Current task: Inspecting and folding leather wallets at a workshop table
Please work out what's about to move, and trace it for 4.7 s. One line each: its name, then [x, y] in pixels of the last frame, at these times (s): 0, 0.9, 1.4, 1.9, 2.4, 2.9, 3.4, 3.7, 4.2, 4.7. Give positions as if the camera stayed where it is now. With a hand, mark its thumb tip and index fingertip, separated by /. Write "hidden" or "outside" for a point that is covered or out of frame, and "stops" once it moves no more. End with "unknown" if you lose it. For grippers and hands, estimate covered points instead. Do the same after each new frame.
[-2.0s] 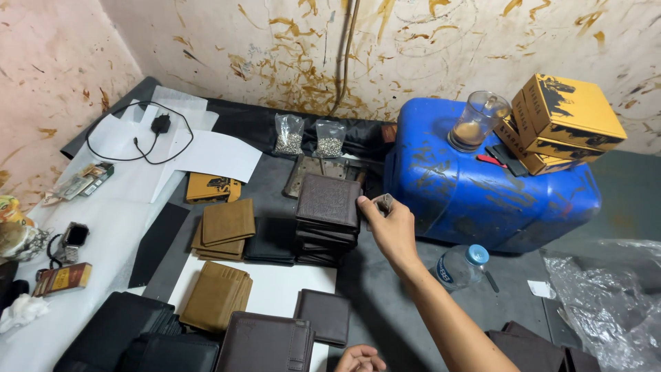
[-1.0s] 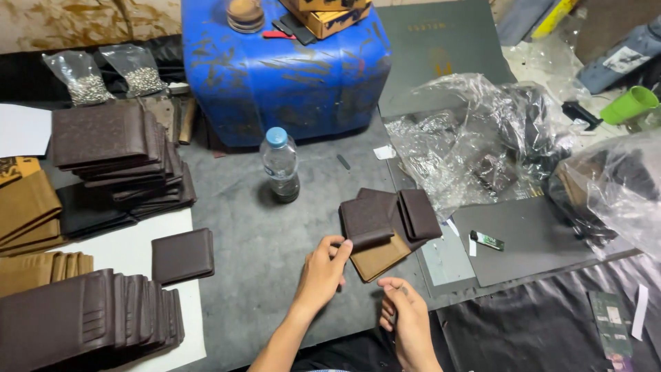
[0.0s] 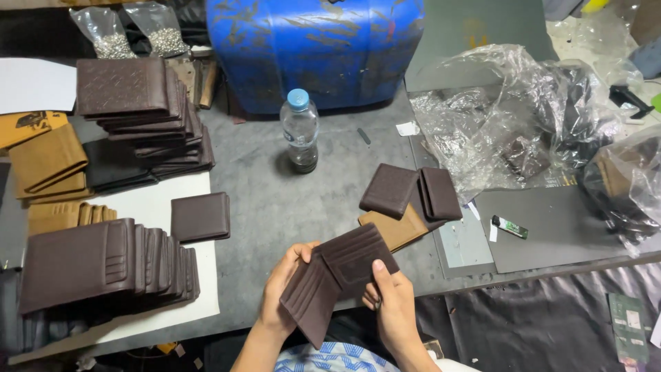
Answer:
dark brown textured bifold wallet: [333, 277] [287, 281] [303, 274] [301, 269] [298, 271] [308, 265] [292, 245] [291, 271] [296, 247] [294, 244]
small grey rubbing pad: [376, 299] [367, 300] [313, 259] [316, 269] [318, 279] [321, 290] [311, 261] [307, 259] [300, 257] [276, 292]
left hand: [291, 251]/[308, 261] [253, 277]/[277, 254] [261, 268]/[274, 259] [262, 269]/[271, 260] [262, 273]/[272, 263] [263, 274]/[270, 263] [278, 288]/[270, 279] [274, 260]/[265, 244] [297, 233]/[286, 226] [294, 231]/[281, 225]
right hand: [377, 261]/[385, 287] [372, 298]/[369, 276] [314, 260]/[310, 252] [310, 255]/[306, 246] [308, 253]/[306, 254] [328, 292]/[324, 286] [319, 262]/[314, 255] [316, 263]/[315, 260] [305, 268]/[300, 263] [282, 291]/[279, 286]

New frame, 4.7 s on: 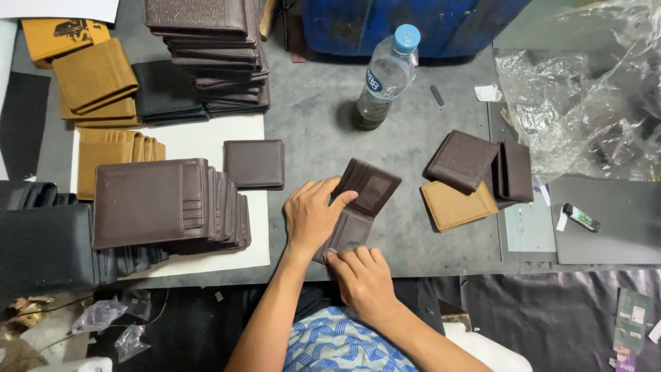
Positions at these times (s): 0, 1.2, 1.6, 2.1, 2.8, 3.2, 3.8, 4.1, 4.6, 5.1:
dark brown textured bifold wallet: [356, 209] [355, 205] [355, 210] [354, 210] [353, 213] [349, 239] [350, 235] stops
small grey rubbing pad: [330, 254] hidden hidden [362, 219] [347, 276] [353, 221] [368, 189] [375, 174] [388, 222] [360, 227]
left hand: [354, 194]/[338, 185] [338, 186]/[342, 182] [339, 185]/[338, 179] [341, 186]/[338, 179] [341, 186]/[343, 185] [349, 201]/[341, 219] stops
right hand: [337, 255]/[333, 248] [337, 229]/[333, 223] [342, 242]/[338, 237] [366, 229]/[364, 224] [352, 272]/[349, 266] [360, 221]/[359, 217] [362, 203]/[363, 201] [378, 181]/[382, 181] [389, 222]/[391, 223] [365, 231]/[366, 229]

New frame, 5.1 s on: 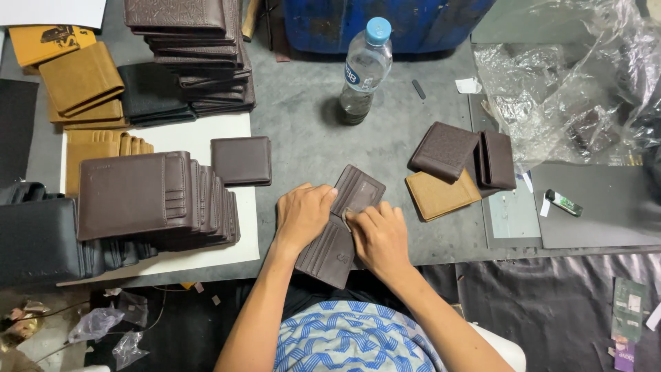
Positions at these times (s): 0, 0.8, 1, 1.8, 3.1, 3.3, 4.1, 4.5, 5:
dark brown textured bifold wallet: [339, 225] [339, 227] [341, 226] [341, 228] [326, 190] [339, 204] [350, 204] stops
small grey rubbing pad: [346, 218] [337, 206] [354, 173] [347, 221] [363, 235] [364, 230] [377, 215] [376, 211] [375, 206]
left hand: [333, 190]/[326, 210] [331, 190]/[327, 210] [330, 191]/[326, 210] [330, 191]/[322, 208] [315, 213]/[327, 222] [339, 233]/[337, 244] [334, 233]/[317, 224] [326, 224]/[319, 224] [328, 221]/[321, 224]
right hand: [351, 221]/[352, 220] [343, 200]/[343, 199] [355, 178]/[357, 178] [353, 221]/[356, 222] [371, 237]/[367, 228] [374, 231]/[369, 224] [381, 218]/[378, 215] [340, 242]/[337, 236] [332, 253]/[330, 251]

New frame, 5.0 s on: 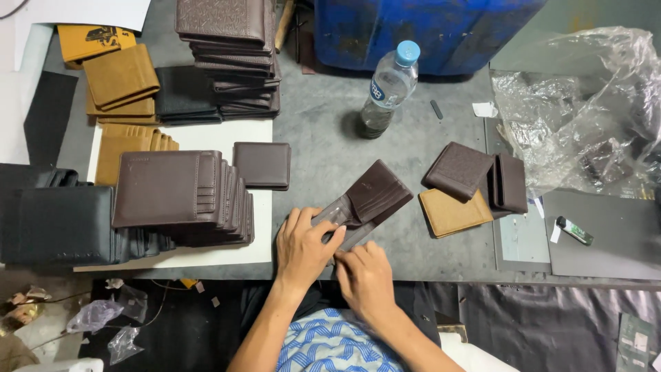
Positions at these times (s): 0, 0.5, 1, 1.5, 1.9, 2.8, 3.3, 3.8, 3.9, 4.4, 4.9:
dark brown textured bifold wallet: [359, 210] [367, 198] [368, 194] [367, 194] [368, 198] [360, 204] [347, 235] [341, 240] [339, 240] [326, 229] [341, 237]
small grey rubbing pad: [386, 215] [386, 211] hidden hidden hidden [415, 209] [406, 254] [370, 237] [361, 244] hidden hidden
left hand: [341, 225]/[333, 228] [364, 229]/[351, 201] [361, 210]/[351, 203] [358, 212]/[354, 203] [356, 224]/[354, 200] [349, 228]/[331, 184] [335, 229]/[340, 200] [314, 242]/[339, 196] [320, 234]/[341, 198] [301, 215]/[310, 209] [323, 213]/[341, 194]
right hand: [342, 258]/[340, 256] [393, 213]/[393, 211] [392, 200]/[397, 203] [365, 228]/[363, 228] [371, 246]/[367, 245] [426, 209]/[418, 197] [411, 246]/[403, 244] [380, 235]/[373, 227] [366, 246]/[362, 236] [390, 252]/[373, 247] [344, 272]/[349, 243]

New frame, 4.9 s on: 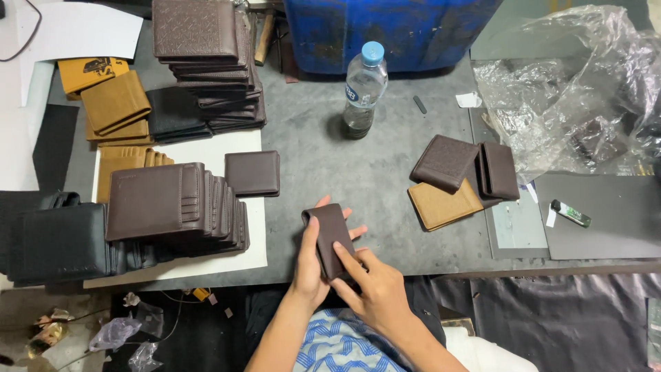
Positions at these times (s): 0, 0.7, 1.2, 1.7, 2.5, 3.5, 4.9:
dark brown textured bifold wallet: [332, 240] [322, 241] [353, 202] [358, 210] [321, 209] [305, 219] [311, 215]
smooth dark brown card wallet: [252, 173] [252, 173] [252, 173] [252, 173] [252, 173] [254, 171] [264, 148]
left hand: [311, 218]/[330, 198] [303, 223]/[318, 202] [559, 344]/[583, 275] outside/[579, 345] [297, 209]/[299, 206] [308, 233]/[297, 236] [310, 235]/[296, 240]
right hand: [338, 274]/[339, 245] [341, 289]/[359, 226] [362, 218]/[376, 235] [367, 229]/[373, 237] [338, 217]/[332, 216] [268, 181]/[279, 150] [284, 171]/[275, 133]

